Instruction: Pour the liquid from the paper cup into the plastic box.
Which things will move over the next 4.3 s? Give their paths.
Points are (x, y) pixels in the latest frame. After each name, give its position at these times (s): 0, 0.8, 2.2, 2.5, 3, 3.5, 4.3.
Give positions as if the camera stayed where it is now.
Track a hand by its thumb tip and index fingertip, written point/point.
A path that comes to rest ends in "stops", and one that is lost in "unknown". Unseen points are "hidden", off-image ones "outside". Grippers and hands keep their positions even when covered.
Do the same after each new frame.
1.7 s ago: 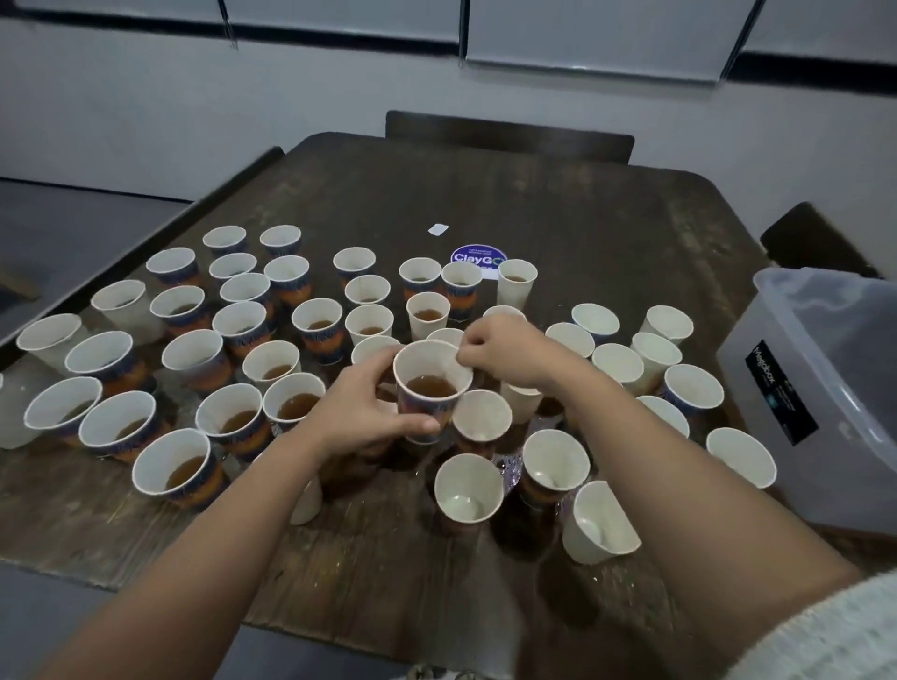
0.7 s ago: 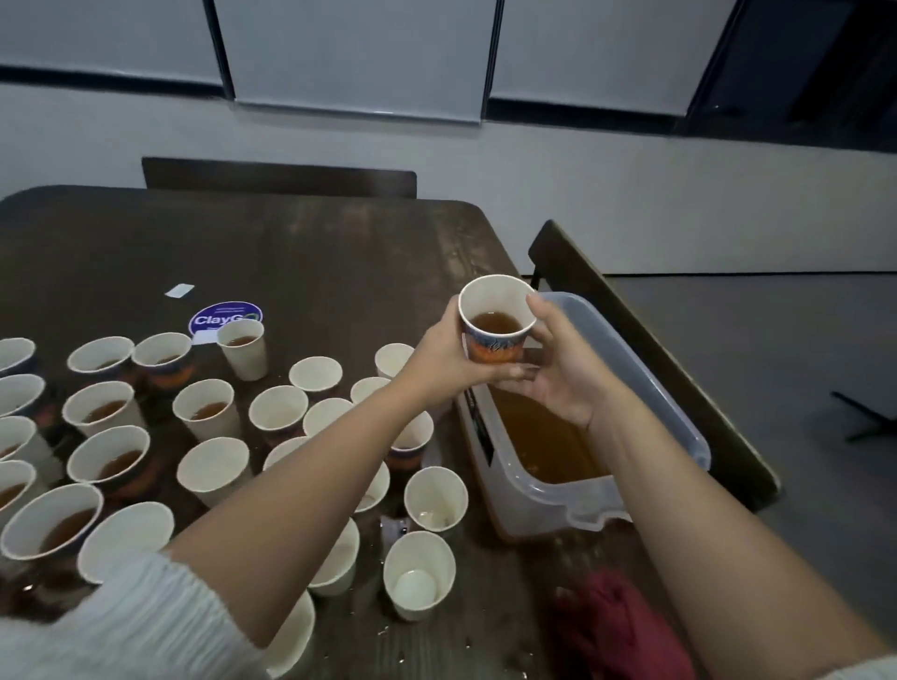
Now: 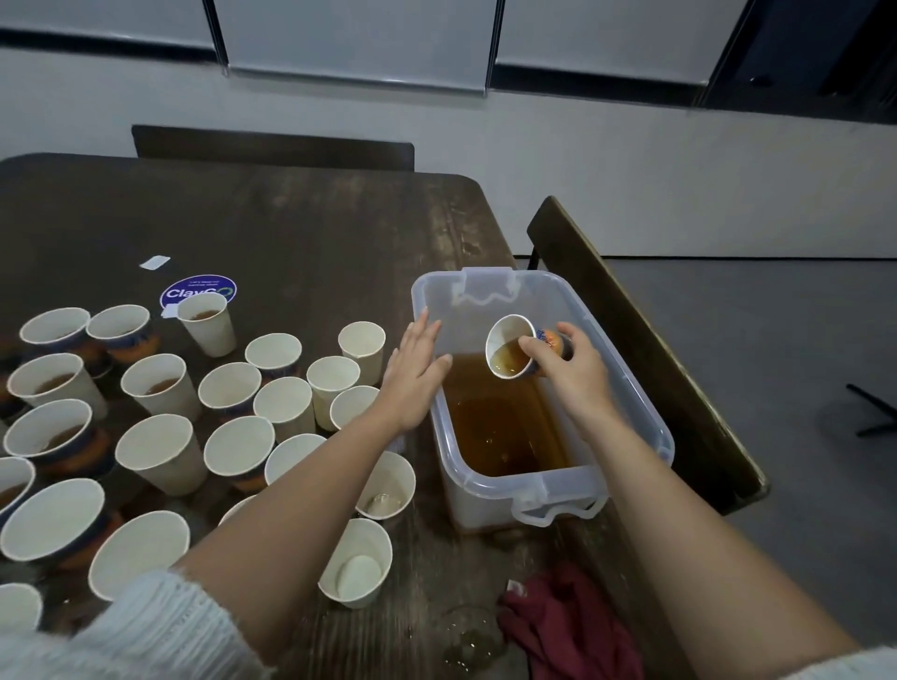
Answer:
blue and orange paper cup: (521, 348) (526, 350) (528, 350) (525, 349) (384, 326) outside outside
left hand: (447, 347)/(440, 313) (448, 349)/(440, 314) (449, 350)/(440, 314) (452, 346)/(437, 311) (398, 384)/(378, 297) (13, 457)/outside outside
right hand: (521, 337)/(555, 318) (522, 341)/(561, 317) (502, 353)/(548, 311) (496, 357)/(541, 312) (414, 304)/(424, 304) (68, 402)/(57, 424) outside

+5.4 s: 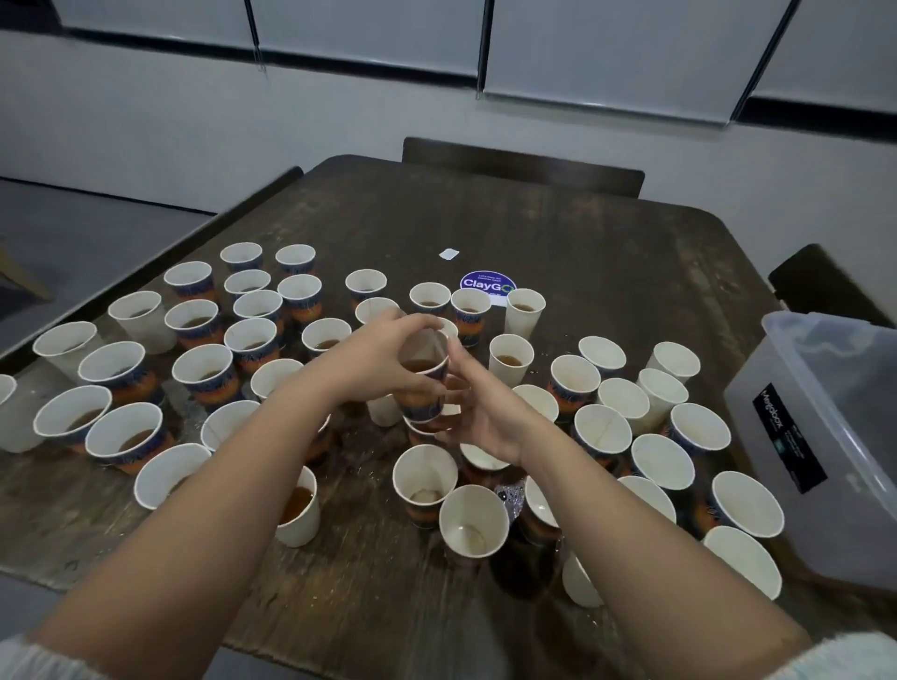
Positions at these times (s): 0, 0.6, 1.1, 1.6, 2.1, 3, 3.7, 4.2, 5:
blue and orange paper cup: (423, 373) (733, 346) outside outside outside outside outside outside outside
left hand: (446, 383)/(447, 317) (744, 370)/(724, 275) (862, 391)/(831, 347) (842, 391)/(812, 345) (837, 390)/(811, 348) (834, 391)/(808, 348) (836, 390)/(809, 348) (835, 391)/(809, 348) (853, 401)/(815, 339)
right hand: (444, 338)/(417, 363) (755, 337)/(722, 343) outside outside outside outside outside outside outside

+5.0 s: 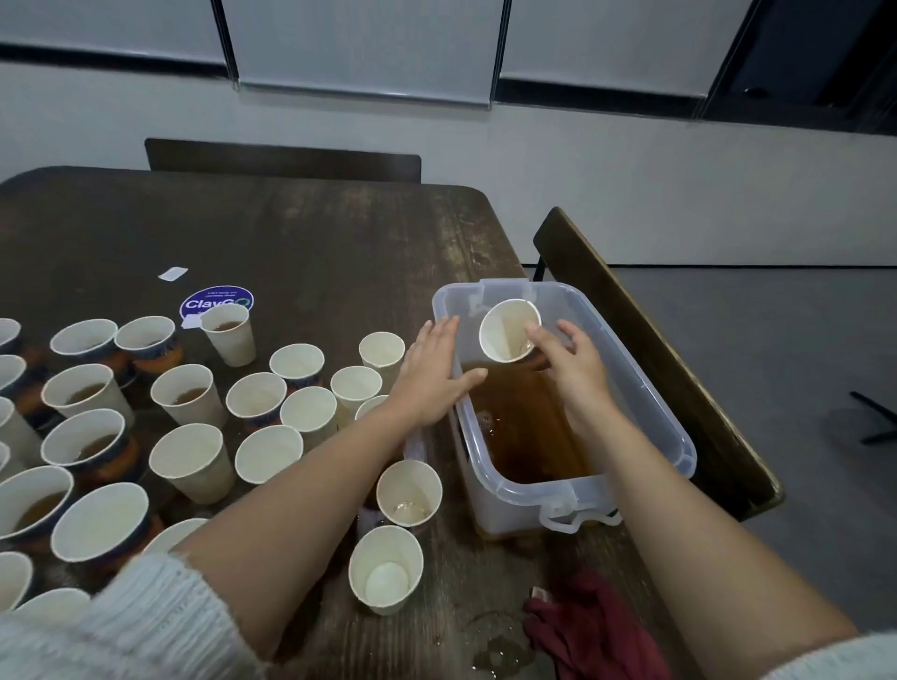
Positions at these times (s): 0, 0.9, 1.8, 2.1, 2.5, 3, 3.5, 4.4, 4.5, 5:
blue and orange paper cup: (512, 332) outside outside outside stops
blue and orange paper cup: (34, 510) (34, 510) (46, 505) outside (108, 335) (376, 313) (496, 329) (530, 344) stops
left hand: (483, 364)/(455, 310) outside outside outside (166, 389)/(132, 320) (407, 367)/(375, 309) (481, 368)/(455, 327) (466, 363)/(447, 325) stops
right hand: (525, 326)/(556, 315) (22, 424)/(40, 431) (86, 461)/(96, 484) (54, 420)/(50, 447) (155, 308)/(160, 346) (400, 282)/(372, 327) (511, 308)/(510, 317) (535, 325)/(573, 314) stops

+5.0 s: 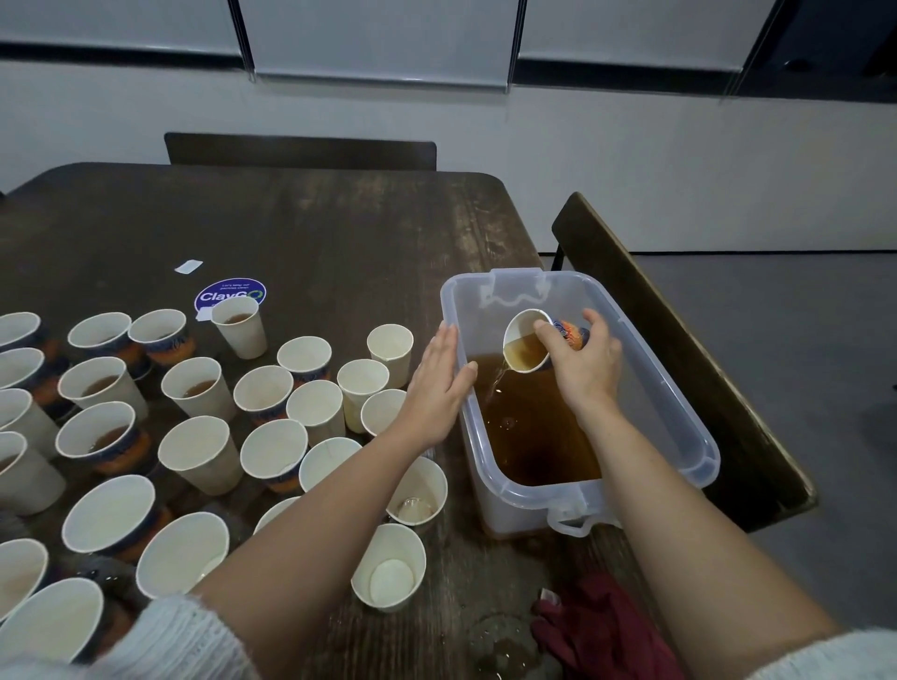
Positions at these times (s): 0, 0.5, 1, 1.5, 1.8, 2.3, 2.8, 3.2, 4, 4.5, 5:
blue and orange paper cup: (541, 339) (543, 341) (545, 341) (546, 339) (544, 338) (542, 335) (402, 302) (121, 368) (17, 487) (39, 490) (29, 501)
blue and orange paper cup: (104, 439) (104, 439) (104, 439) (104, 439) (104, 439) (104, 439) (104, 439) (104, 439) (104, 439) (119, 429) (85, 394)
left hand: (473, 358)/(453, 318) (472, 358)/(453, 318) (471, 358)/(452, 319) (470, 358)/(451, 319) (471, 358)/(451, 318) (471, 356)/(452, 317) (411, 351)/(359, 273) (137, 398)/(113, 308) (23, 511)/(7, 439) (37, 513)/(27, 432) (68, 454)/(30, 387)
right hand: (540, 320)/(587, 304) (536, 323)/(590, 304) (532, 327)/(590, 303) (525, 330)/(587, 299) (521, 332)/(583, 296) (514, 337)/(574, 292) (397, 278)/(430, 263) (134, 315)/(125, 370) (101, 430)/(119, 430) (124, 430)/(142, 430) (104, 382)/(89, 397)

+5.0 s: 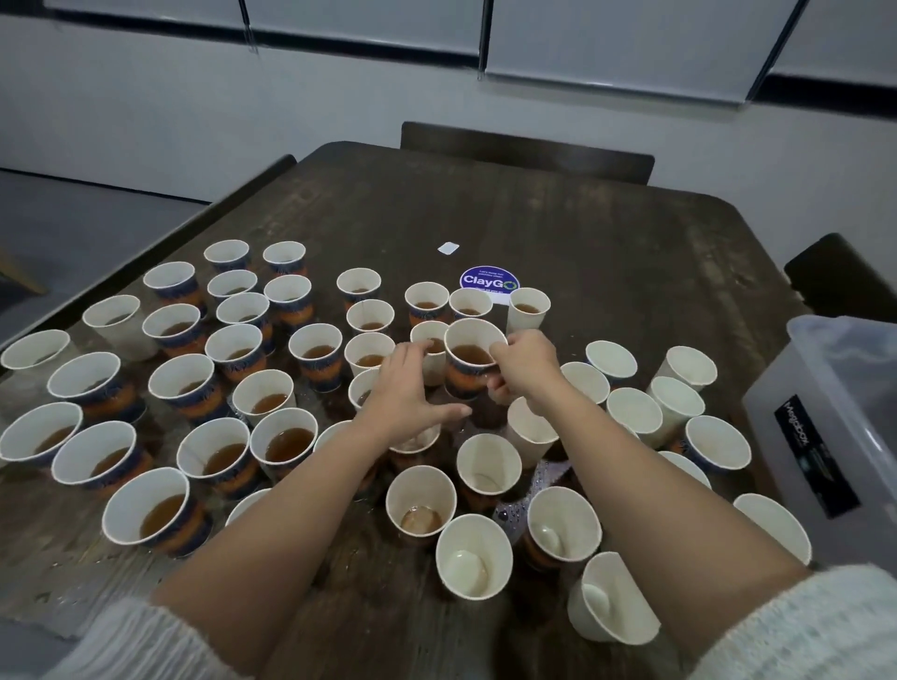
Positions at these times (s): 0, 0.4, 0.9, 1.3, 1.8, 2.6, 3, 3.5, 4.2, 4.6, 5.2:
blue and orange paper cup: (472, 356) (573, 308) (803, 312) outside outside outside outside outside outside outside outside
left hand: (470, 406)/(435, 340) (581, 355)/(550, 301) (806, 369)/(765, 303) outside/(877, 344) (871, 415)/(843, 365) stops
right hand: (499, 351)/(490, 361) (614, 305)/(608, 315) (880, 292)/(791, 330) outside outside outside outside outside outside outside outside

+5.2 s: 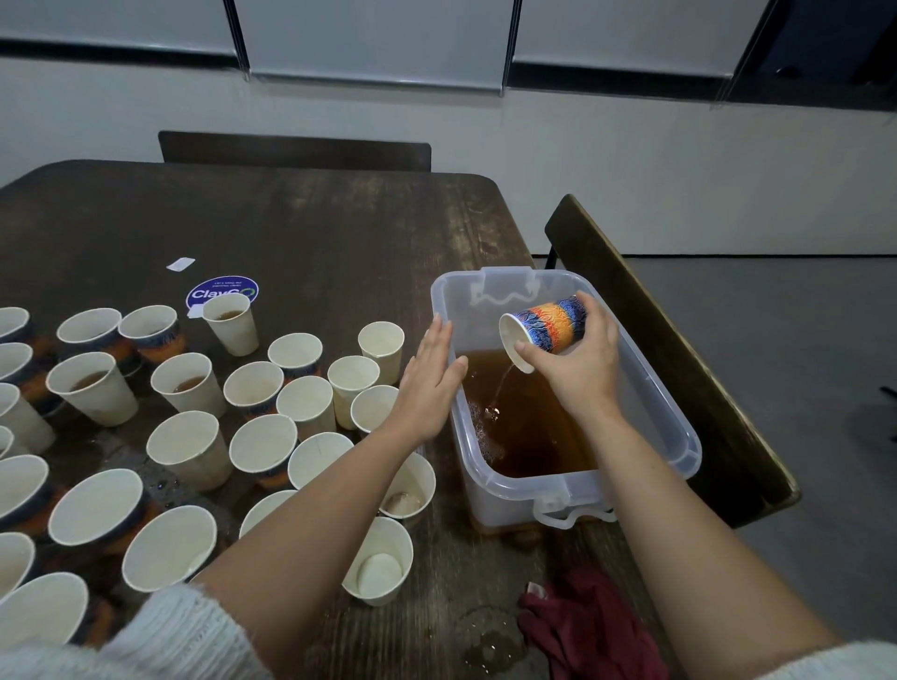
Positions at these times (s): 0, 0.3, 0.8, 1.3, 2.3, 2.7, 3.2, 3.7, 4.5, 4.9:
blue and orange paper cup: (544, 331) (542, 329) (427, 287) (64, 316) (110, 424) (110, 432) stops
white paper cup: (188, 384) (188, 384) (188, 384) (188, 384) (191, 384) (177, 371) (140, 296) (271, 290) (501, 303) (528, 330)
left hand: (461, 351)/(448, 314) (461, 350)/(448, 312) (446, 327)/(409, 222) (94, 334)/(94, 254) (142, 433)/(133, 359) (147, 407)/(124, 345) (172, 336)/(144, 297) (308, 336)/(275, 286) (527, 346)/(503, 312) (526, 354)/(513, 312)
right hand: (518, 338)/(579, 289) (522, 333)/(581, 290) (451, 277)/(461, 282) (172, 276)/(212, 299) (218, 386)/(222, 375) (210, 344)/(208, 356) (168, 269)/(163, 286) (281, 264)/(272, 317) (524, 282)/(508, 297) (547, 307)/(534, 312)

